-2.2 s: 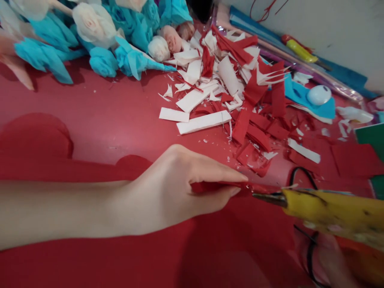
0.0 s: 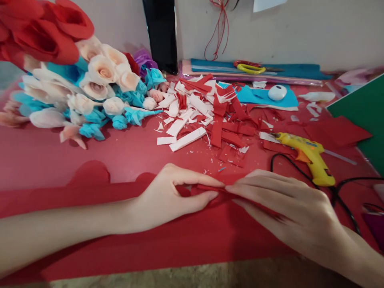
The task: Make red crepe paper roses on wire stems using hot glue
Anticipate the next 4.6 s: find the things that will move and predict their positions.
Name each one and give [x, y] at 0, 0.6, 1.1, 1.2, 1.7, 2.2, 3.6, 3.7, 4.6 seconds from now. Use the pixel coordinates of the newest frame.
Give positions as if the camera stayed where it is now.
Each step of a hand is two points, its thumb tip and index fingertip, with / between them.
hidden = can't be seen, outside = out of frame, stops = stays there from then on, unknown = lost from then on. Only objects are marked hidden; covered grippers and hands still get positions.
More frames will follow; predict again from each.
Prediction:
red crepe paper rose on a wire stem: [201, 190] [203, 185] [204, 184] [205, 184] [205, 182] [205, 184] [207, 192] [207, 192] [205, 187]
left hand: [212, 194]/[223, 188] [215, 190]/[223, 186] [215, 189]/[222, 187] [215, 188]/[223, 188] [214, 185]/[223, 187] [213, 187]/[222, 188] [216, 194]/[224, 196] [215, 193]/[225, 196] [213, 191]/[224, 189]
right hand: [246, 198]/[232, 192] [247, 201]/[229, 190] [240, 197]/[228, 188] [239, 196]/[229, 188] [241, 198]/[226, 188] [236, 198]/[224, 190] [232, 200]/[228, 192] [232, 198]/[228, 193] [248, 173]/[242, 171]

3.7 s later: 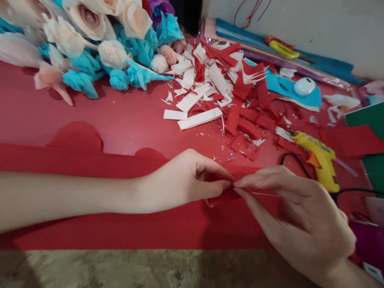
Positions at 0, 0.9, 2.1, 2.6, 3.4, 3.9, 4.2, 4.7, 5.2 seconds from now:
red crepe paper rose on a wire stem: [219, 181] [217, 175] [216, 169] [239, 149] [274, 129] [242, 116] [238, 101] [230, 154] [228, 156]
left hand: [230, 184]/[238, 188] [227, 181]/[238, 181] [230, 176]/[238, 174] [243, 140]/[251, 144] [304, 154]/[320, 142] [255, 137]/[259, 145] [254, 121]/[267, 125] [243, 173]/[255, 179] [243, 182]/[247, 180]
right hand: [247, 192]/[251, 187] [280, 169]/[271, 165] [259, 190]/[259, 174] [255, 192]/[262, 188] [282, 192]/[295, 197] [302, 159]/[314, 145] [307, 151]/[308, 142] [292, 153]/[291, 138] [271, 168]/[284, 144]

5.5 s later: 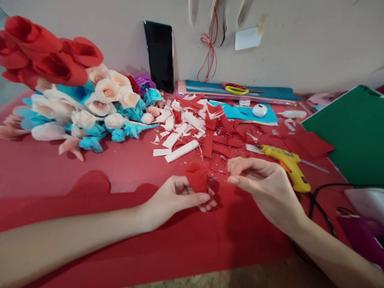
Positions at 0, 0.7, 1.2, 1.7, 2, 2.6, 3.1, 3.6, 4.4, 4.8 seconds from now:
red crepe paper rose on a wire stem: [197, 178] [198, 177] [198, 177] [198, 177] [199, 177] [189, 176] [193, 181] [200, 184] [216, 184] [213, 175]
left hand: [210, 195]/[214, 194] [209, 195]/[212, 196] [209, 195]/[214, 195] [209, 194]/[214, 195] [210, 195]/[214, 195] [209, 197]/[212, 183] [215, 198]/[220, 192] [216, 211]/[220, 196] [218, 212]/[219, 194] [214, 207]/[212, 192]
right hand: [228, 181]/[235, 178] [236, 160]/[238, 172] [232, 160]/[221, 156] [228, 163]/[223, 146] [226, 162]/[221, 151] [215, 191]/[208, 184] [206, 207]/[205, 210] [214, 202]/[209, 210] [218, 205]/[206, 209] [215, 214]/[203, 202]

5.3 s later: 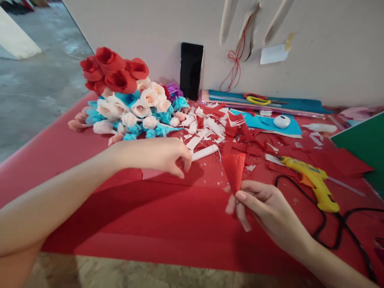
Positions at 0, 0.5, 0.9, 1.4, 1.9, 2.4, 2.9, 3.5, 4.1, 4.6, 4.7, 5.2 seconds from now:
red crepe paper rose on a wire stem: [234, 170] [227, 173] [227, 174] [226, 174] [225, 175] [225, 175] [224, 176] [224, 175] [224, 175] [224, 197] [225, 196] [284, 193]
red crepe paper petal: [175, 179] [175, 179] [175, 179] [175, 179] [175, 179] [175, 179] [175, 179] [175, 179] [176, 176] [203, 205] [208, 210] [247, 182]
left hand: [186, 176]/[185, 176] [179, 176]/[180, 170] [177, 178]/[181, 174] [174, 172]/[175, 177] [174, 175]/[179, 175] [180, 180]/[178, 179] [182, 179]/[181, 181] [178, 175]/[182, 176] [177, 174]/[177, 176] [207, 191]/[216, 192] [215, 196]/[227, 192] [245, 195]/[267, 179]
right hand: [233, 192]/[232, 208] [227, 193]/[228, 210] [226, 194]/[229, 209] [226, 193]/[229, 208] [226, 194]/[230, 209] [225, 193]/[229, 208] [225, 194]/[230, 208] [224, 194]/[228, 208] [225, 193]/[231, 208] [226, 218]/[223, 220] [228, 219]/[221, 218] [251, 205]/[248, 199]

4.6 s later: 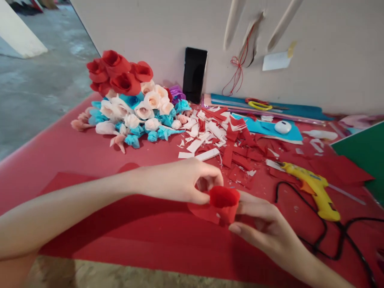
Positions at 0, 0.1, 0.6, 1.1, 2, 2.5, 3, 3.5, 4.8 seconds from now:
red crepe paper rose on a wire stem: [225, 202] [225, 202] [286, 202] [287, 199] [278, 196] [273, 186] [255, 194] [254, 214] [253, 222]
red crepe paper petal: [204, 211] [209, 216] [245, 189] [269, 178] [269, 182] [278, 193] [262, 201] [255, 221] [251, 226]
left hand: [208, 196]/[217, 198] [216, 201]/[228, 198] [247, 202]/[269, 186] [284, 190]/[336, 203] [291, 225]/[325, 204] [277, 226]/[308, 184] [267, 209]/[298, 152] [259, 227]/[284, 228] [245, 221]/[310, 220]
right hand: [227, 224]/[223, 226] [228, 225]/[221, 224] [253, 212]/[249, 206] [270, 220]/[260, 226] [264, 213]/[255, 196] [274, 216]/[270, 234] [272, 224]/[274, 238] [272, 232]/[270, 244] [277, 243]/[282, 251]

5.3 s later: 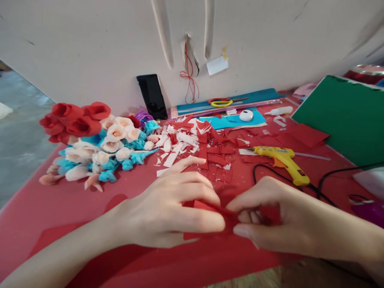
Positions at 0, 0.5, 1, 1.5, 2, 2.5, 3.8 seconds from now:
yellow hot glue gun: [282, 158] [282, 158] [282, 158] [284, 147] [271, 150] [271, 156] [272, 155]
red crepe paper rose on a wire stem: [209, 216] [207, 215] [206, 213] [204, 209] [199, 199] [193, 185] [192, 167]
red crepe paper petal: [205, 219] [204, 218] [203, 214] [201, 210] [197, 200] [191, 186] [191, 168]
left hand: [203, 215]/[218, 229] [212, 214]/[220, 216] [204, 213]/[211, 208] [200, 207]/[208, 203] [199, 198]/[204, 195] [192, 186]/[196, 179] [191, 167]/[194, 164]
right hand: [236, 228]/[230, 224] [232, 218]/[224, 214] [279, 164]/[281, 149] [289, 159]/[294, 154] [282, 167]/[284, 162] [277, 170]/[283, 166] [275, 168]/[280, 169]

